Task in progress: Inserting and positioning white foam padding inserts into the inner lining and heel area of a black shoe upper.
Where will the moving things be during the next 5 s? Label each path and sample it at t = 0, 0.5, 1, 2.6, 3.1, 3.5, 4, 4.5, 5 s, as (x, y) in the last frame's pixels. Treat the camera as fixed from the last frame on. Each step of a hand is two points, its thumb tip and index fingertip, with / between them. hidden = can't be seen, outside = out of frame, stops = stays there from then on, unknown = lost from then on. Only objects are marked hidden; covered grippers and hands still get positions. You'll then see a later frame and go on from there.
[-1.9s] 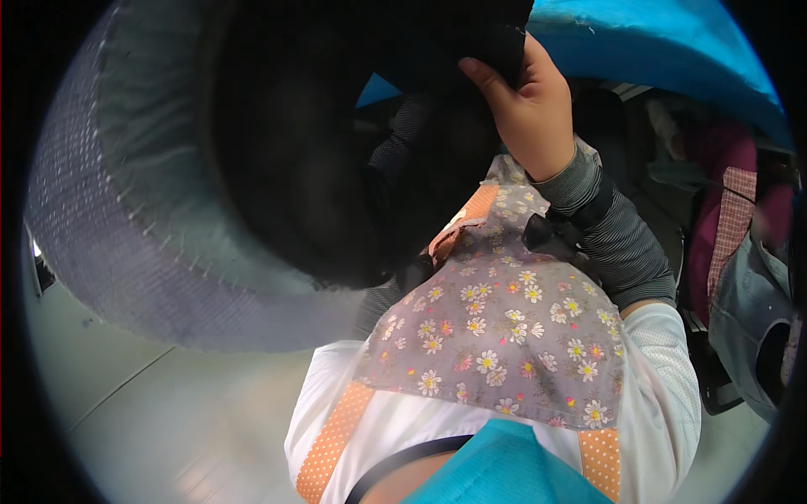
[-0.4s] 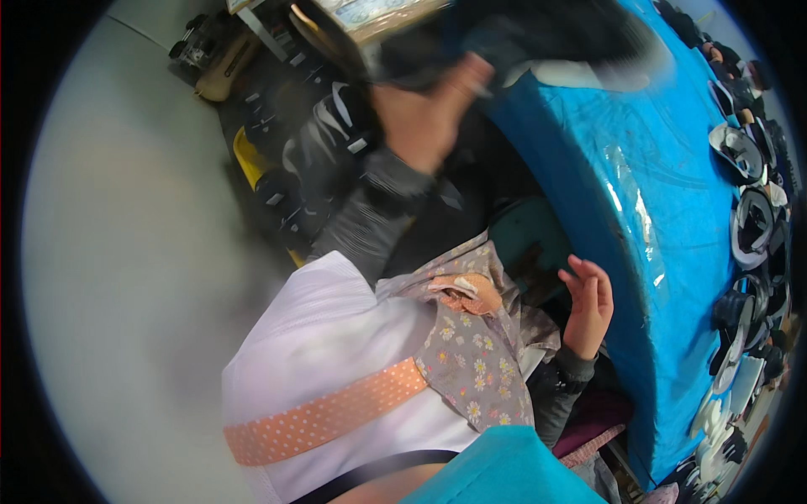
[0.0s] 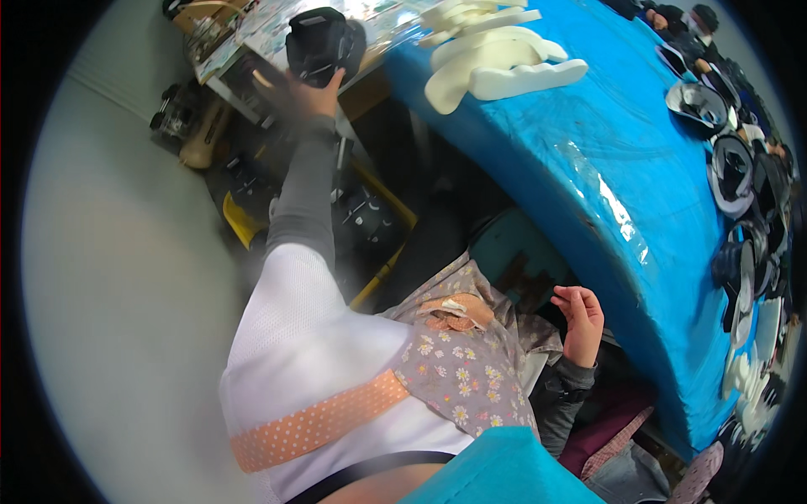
black shoe upper: (323, 45) (326, 37) (340, 34) (327, 46) stops
white foam padding insert: (527, 79) (527, 79) (527, 79) (558, 237) (658, 212) (710, 203) (712, 191) (678, 216) (664, 264)
black shoe upper with grey lining: hidden hidden (757, 214) (757, 214) (757, 214) (757, 214) (749, 187) (756, 257) (737, 313)
black shoe upper with grey lining: hidden hidden (750, 192) (750, 192) (750, 192) (750, 192) (738, 161) (735, 220) (719, 257)
left hand: (339, 67)/(281, 63) (337, 57)/(294, 54) (359, 72)/(316, 64) (580, 304)/(609, 250) (561, 137)/(560, 117) (559, 147)/(560, 125) (555, 146)/(555, 123) (556, 139)/(553, 119) (646, 266)/(667, 245)
right hand: (576, 288)/(567, 286) (577, 303)/(570, 302) (581, 310)/(574, 308) (569, 284)/(602, 262) (686, 242)/(707, 229) (730, 206)/(746, 219) (724, 186)/(737, 197) (717, 236)/(730, 228) (707, 322)/(730, 298)

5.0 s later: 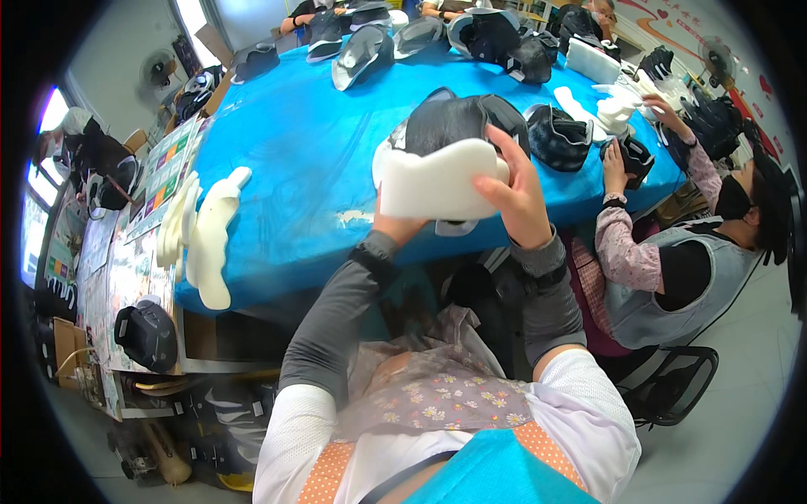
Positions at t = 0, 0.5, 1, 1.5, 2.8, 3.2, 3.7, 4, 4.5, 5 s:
white foam padding insert: (441, 180) (556, 188) (419, 279) (413, 247) (402, 299) (397, 294) (392, 280) (390, 276) (368, 287) (381, 281)
black shoe upper with grey lining: (469, 136) (507, 126) (414, 206) (379, 197) (389, 201) stops
black shoe upper with grey lining: (416, 139) (306, 143) (284, 174) stops
left hand: (437, 199)/(427, 169) (291, 170)/(294, 152) (344, 214)/(313, 185) (337, 186)/(333, 156) (393, 325)/(375, 300) (394, 322)/(366, 278) (386, 312)/(360, 284) (378, 315)/(357, 287) (360, 313)/(328, 276) (383, 316)/(339, 286)
right hand: (476, 175)/(483, 125) (604, 194)/(580, 132) (429, 269)/(399, 233) (442, 251)/(442, 175) (422, 290)/(439, 242) (415, 309)/(422, 217) (414, 285)/(435, 265) (409, 285)/(416, 251) (406, 303)/(424, 281) (409, 281)/(418, 248)

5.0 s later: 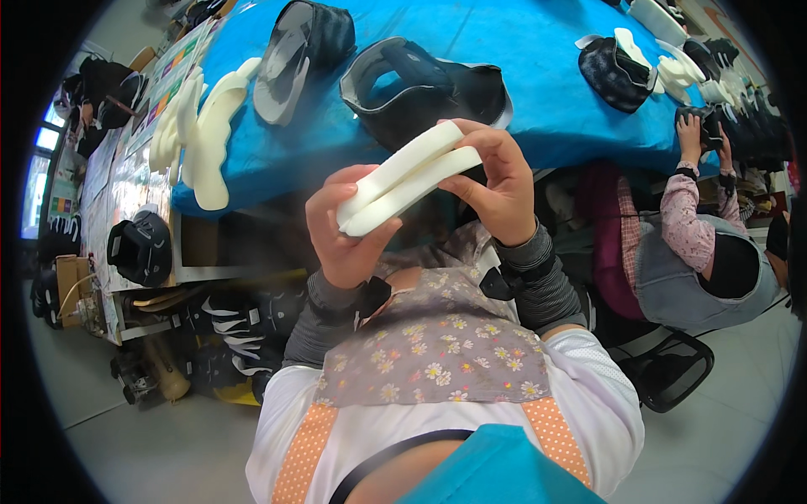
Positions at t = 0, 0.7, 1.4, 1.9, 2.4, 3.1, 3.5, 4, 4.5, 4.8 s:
white foam padding insert: (406, 178) (398, 182) (425, 168) (288, 70) (421, 83) (416, 126) (412, 128) (402, 127) (388, 130) (388, 135)
black shoe upper with grey lining: (424, 91) (424, 91) (424, 91) (414, 120) (434, 133) (434, 126) (431, 127) (421, 134) (422, 122) (426, 120)
right hand: (439, 183)/(457, 144) (438, 186)/(456, 150) (461, 181)/(460, 139) (328, 60)/(324, 46) (446, 82)/(445, 61) (445, 131)/(439, 102) (440, 136)/(432, 104) (430, 129)/(422, 95) (423, 131)/(413, 105) (423, 138)/(410, 114)

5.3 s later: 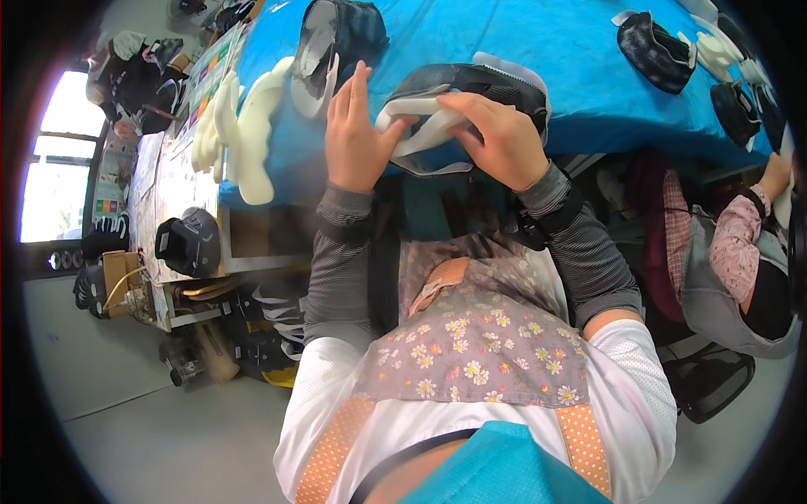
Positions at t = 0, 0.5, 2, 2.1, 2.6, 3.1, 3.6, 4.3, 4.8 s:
white foam padding insert: (419, 122) (428, 119) (409, 102) stops
black shoe upper with grey lining: (467, 108) (472, 108) (465, 123) stops
left hand: (402, 108)/(388, 74) (413, 109)/(422, 84) (391, 144)/(395, 126) (389, 146)/(395, 129) (417, 155)/(416, 91) (414, 150)/(415, 122) (423, 160)/(421, 122) (447, 143)/(437, 109) (445, 135)/(432, 121)
right hand: (456, 124)/(444, 97) (455, 125)/(449, 98) (446, 114)/(437, 89) (447, 116)/(435, 91) (445, 117)/(434, 89) (452, 124)/(440, 103) (453, 130)/(445, 112) stops

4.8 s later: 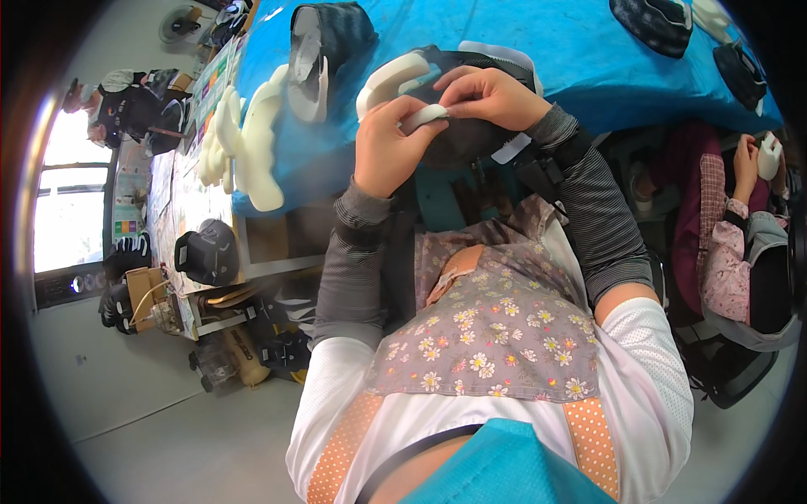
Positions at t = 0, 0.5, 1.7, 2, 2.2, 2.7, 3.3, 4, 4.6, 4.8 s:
white foam padding insert: (400, 93) (395, 87) (358, 175) (370, 182) (376, 188) (393, 205) (422, 235) (456, 201) (446, 162) (431, 135)
black shoe upper with grey lining: (464, 107) (455, 101) (410, 97) (422, 93) (411, 108) (389, 132) (475, 133) (464, 150) (483, 121) (470, 117)
left hand: (441, 123)/(428, 110) (459, 123)/(456, 115) (410, 156)/(406, 131) (431, 171)/(421, 146) (422, 180)/(415, 159) (397, 158)/(384, 139) (384, 229)/(356, 202) (369, 187)/(356, 171) (412, 210)/(426, 212) (368, 202)/(375, 219)
right hand: (450, 110)/(443, 101) (459, 68)/(454, 67) (446, 98)/(456, 72) (378, 170)/(405, 166) (371, 242)/(393, 229) (400, 305)/(406, 288) (671, 104)/(650, 47) (622, 73)/(592, 44) (632, 81)/(617, 63) (632, 82)/(616, 63)

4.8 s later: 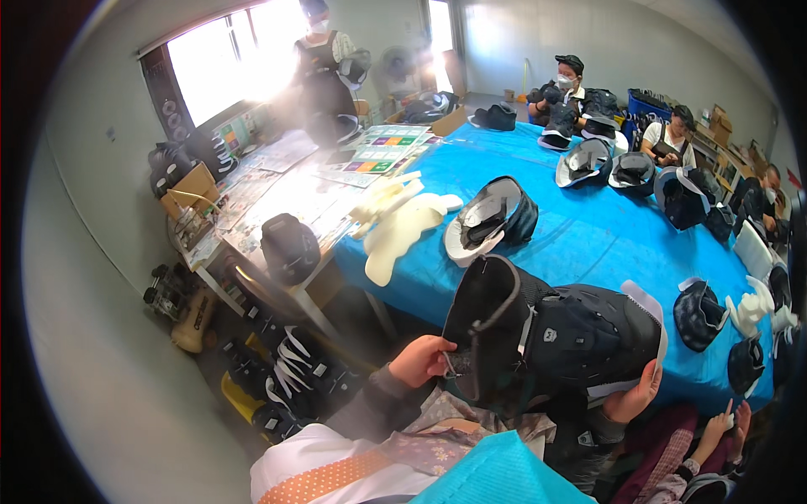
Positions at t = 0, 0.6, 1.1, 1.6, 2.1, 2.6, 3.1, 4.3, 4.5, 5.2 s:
white foam padding insert: (526, 333) (537, 326) (508, 368) (501, 363) (507, 356) hidden hidden hidden hidden hidden
black shoe upper with grey lining: (555, 338) (574, 337) (518, 370) (513, 373) (515, 362) (507, 359) (511, 364) (506, 378) stops
left hand: (449, 341)/(444, 355) (484, 355)/(502, 340) (489, 382)/(516, 385) (476, 382)/(514, 379) (509, 406)/(551, 406) (507, 371)/(510, 354) (516, 353)/(520, 337) (521, 357)/(522, 355) (521, 357)/(522, 354) (522, 357)/(527, 350)
right hand: (656, 360)/(654, 345) (660, 372)/(658, 350) (576, 394)/(591, 376) (531, 406)/(542, 382) (540, 393)/(543, 376) (532, 379)/(530, 360) (529, 351)/(532, 355) (520, 359)/(520, 369) (523, 355)/(520, 366) (527, 354)/(522, 359)

